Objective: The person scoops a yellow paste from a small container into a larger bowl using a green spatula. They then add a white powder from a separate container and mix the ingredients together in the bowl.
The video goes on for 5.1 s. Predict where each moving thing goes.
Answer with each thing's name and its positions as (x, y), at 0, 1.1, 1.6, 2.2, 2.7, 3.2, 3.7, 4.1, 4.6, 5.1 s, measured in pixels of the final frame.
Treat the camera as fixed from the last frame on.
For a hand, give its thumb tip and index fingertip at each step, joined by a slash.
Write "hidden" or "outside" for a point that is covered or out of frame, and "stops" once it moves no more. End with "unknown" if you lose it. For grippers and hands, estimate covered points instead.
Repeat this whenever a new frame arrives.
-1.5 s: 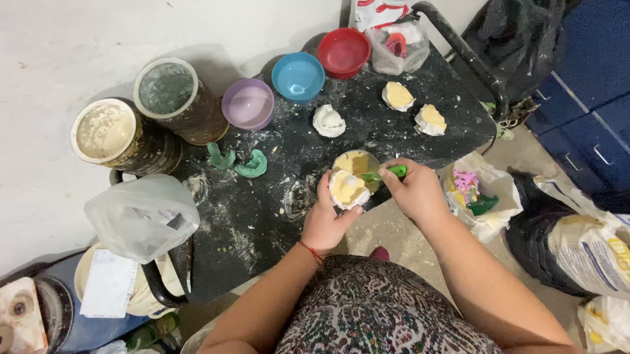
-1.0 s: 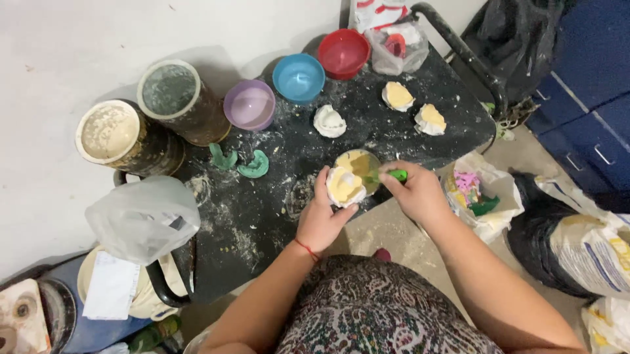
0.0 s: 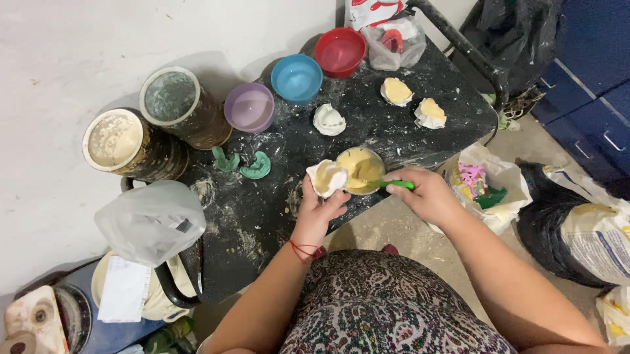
white dental impression mold with yellow plaster: (327, 178) (346, 183) (346, 185) (327, 184) (322, 185) (344, 186) (346, 190) (343, 189) (347, 196) (347, 195)
green spatula: (388, 184) (395, 194) (395, 186) (384, 193) (395, 183) (391, 201) (396, 201) (407, 177) (384, 176) (385, 176)
left hand: (342, 190)/(315, 171) (361, 206)/(329, 162) (360, 209)/(329, 164) (346, 203)/(312, 172) (340, 208)/(304, 173) (365, 211)/(330, 165) (364, 214)/(332, 165) (360, 211)/(326, 168) (360, 219)/(331, 177) (361, 219)/(331, 179)
right hand: (387, 185)/(384, 177) (405, 208)/(403, 197) (407, 196)/(405, 188) (386, 199)/(382, 191) (426, 184)/(415, 180) (405, 214)/(402, 201) (412, 211)/(405, 200) (424, 188)/(420, 176) (387, 175)/(389, 169) (391, 176)/(392, 170)

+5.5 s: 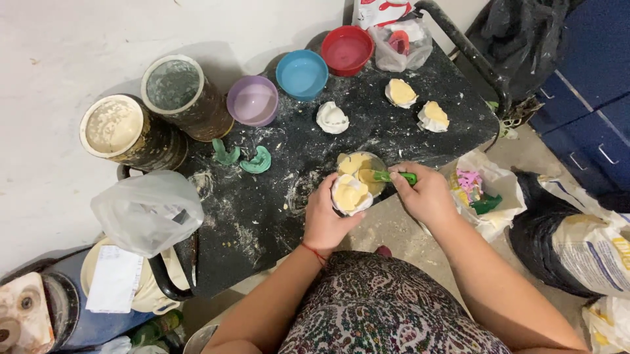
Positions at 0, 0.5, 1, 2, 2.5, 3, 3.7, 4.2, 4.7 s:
white dental impression mold with yellow plaster: (349, 195) (348, 196) (347, 195) (349, 194) (350, 193) (350, 192) (351, 191) (349, 190) (346, 171)
green spatula: (388, 177) (387, 177) (388, 176) (388, 176) (387, 176) (388, 175) (388, 175) (388, 175) (399, 156)
left hand: (362, 218)/(334, 176) (364, 216)/(334, 173) (363, 214)/(335, 173) (365, 212)/(336, 171) (367, 212)/(337, 170) (366, 210)/(337, 169) (365, 211)/(337, 169) (363, 210)/(338, 168) (347, 199)/(349, 142)
right hand: (395, 176)/(394, 171) (395, 177)/(395, 172) (395, 177)/(395, 170) (395, 176)/(394, 170) (395, 175)/(394, 170) (394, 176)/(395, 170) (394, 176)/(394, 170) (394, 179)/(391, 171) (399, 157)/(398, 150)

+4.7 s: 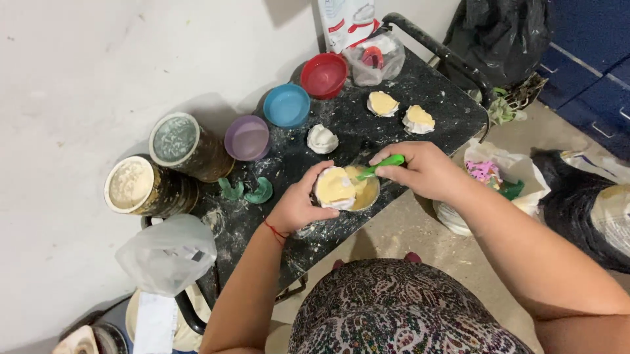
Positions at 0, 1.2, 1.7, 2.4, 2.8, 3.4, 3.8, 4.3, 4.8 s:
white dental impression mold with yellow plaster: (335, 189) (359, 123) stops
gray mixing bowl: (360, 190) (360, 190) (382, 184) (375, 167) (361, 159) (368, 160) (370, 161) (355, 162) (330, 162)
green spatula: (376, 168) (390, 179) (409, 153) (382, 137) (367, 184) (391, 160) (385, 161) (372, 155) (352, 171)
left hand: (339, 216)/(333, 162) (368, 142)/(346, 108) (376, 150)/(393, 149) (371, 153)/(369, 134) (344, 155)/(346, 131) (337, 141)/(353, 135) (350, 143)/(354, 132) (351, 152)/(342, 133) (303, 153)/(306, 144)
right hand: (376, 169)/(375, 162) (396, 170)/(389, 164) (412, 145)/(394, 139) (412, 133)/(411, 130) (382, 207)/(378, 199) (418, 161)/(406, 159) (410, 169)/(406, 174) (400, 174)/(394, 158) (377, 181)/(371, 189)

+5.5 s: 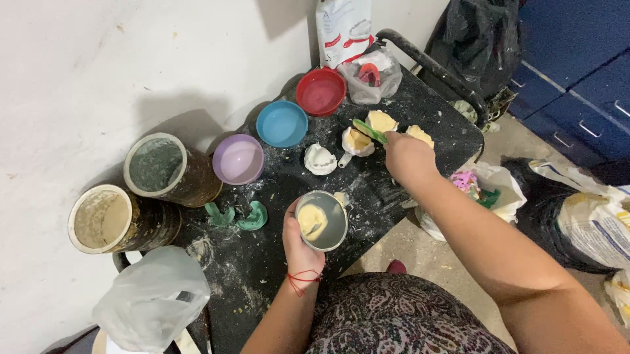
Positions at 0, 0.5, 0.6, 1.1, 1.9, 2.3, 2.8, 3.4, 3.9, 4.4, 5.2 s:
gray mixing bowl: (321, 220) (323, 222) (324, 222) (328, 220) (330, 223) (333, 223) (333, 220) (332, 220) (323, 220) (366, 204) (377, 199)
green spatula: (370, 132) (375, 134) (377, 139) (382, 135) (379, 138) (381, 143) (385, 139) (376, 136) (380, 138) (374, 180) (374, 215)
left hand: (290, 218)/(301, 200) (290, 217)/(304, 201) (291, 217)/(305, 200) (300, 217)/(312, 200) (301, 221)/(313, 202) (305, 221)/(316, 202) (304, 216)/(316, 198) (303, 218)/(314, 201) (296, 209)/(308, 197) (354, 190)/(353, 170) (356, 183)/(363, 165)
right hand: (388, 148)/(388, 140) (395, 143)/(390, 140) (394, 149)/(392, 146) (404, 149)/(400, 148) (396, 148)/(388, 143) (397, 151)/(390, 142) (409, 148)/(397, 139) (400, 147)/(387, 142) (392, 148)/(392, 140) (391, 173)/(398, 172) (441, 253)/(401, 227)

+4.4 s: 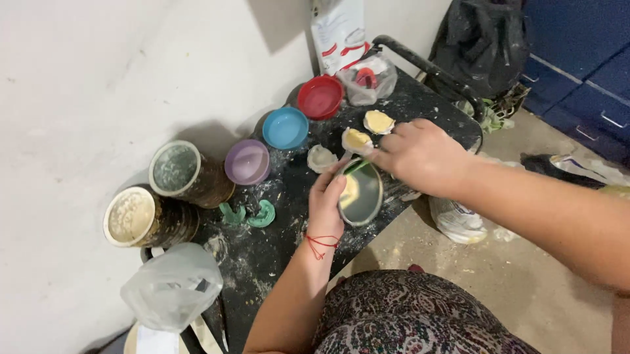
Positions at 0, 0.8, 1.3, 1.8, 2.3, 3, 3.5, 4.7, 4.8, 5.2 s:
gray mixing bowl: (359, 192) (369, 186) (369, 183) (370, 177) (357, 178) (354, 178) (344, 179) (337, 224) stops
green spatula: (360, 164) (369, 202) (377, 179) (387, 157) (357, 199) (392, 172) (356, 207) (370, 135) (368, 130) (366, 128)
left hand: (347, 178)/(347, 161) (347, 172)/(355, 156) (354, 173)/(350, 156) (360, 172)/(358, 148) (322, 175)/(338, 152) (352, 166)/(343, 151) (328, 184)/(330, 157) (310, 217)/(325, 200) stops
right hand: (374, 157)/(382, 156) (434, 234)/(396, 213) (411, 200)/(400, 187) (425, 170)/(414, 156) (383, 217)/(372, 213) (428, 176)/(418, 169) (378, 216)/(367, 224) (387, 139)/(386, 135) (388, 133)/(386, 130) (383, 133)/(383, 131)

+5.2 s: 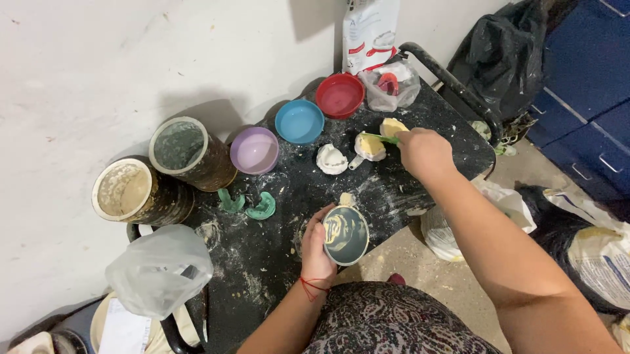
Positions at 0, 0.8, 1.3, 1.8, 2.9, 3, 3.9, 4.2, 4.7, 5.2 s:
gray mixing bowl: (345, 235) (343, 236) (346, 236) (345, 237) (345, 240) (345, 240) (343, 225) (341, 230) (360, 214) (369, 207)
green spatula: (383, 138) (389, 141) (397, 145) (401, 147) (396, 151) (397, 150) (381, 230) (391, 232) (404, 194) (446, 172)
left hand: (319, 224)/(334, 208) (318, 226)/(332, 210) (320, 226)/(336, 209) (320, 227)/(334, 210) (320, 230)/(335, 214) (319, 229)/(335, 214) (317, 213)/(331, 203) (318, 219)/(330, 210) (347, 230)/(341, 212) (190, 227)/(179, 206)
right hand: (400, 145)/(400, 143) (407, 144)/(405, 140) (417, 151)/(415, 145) (421, 152)/(419, 147) (413, 157)/(412, 153) (414, 157)/(414, 152) (409, 235)/(401, 226) (409, 236)/(405, 234) (409, 206)/(402, 213) (455, 186)/(460, 205)

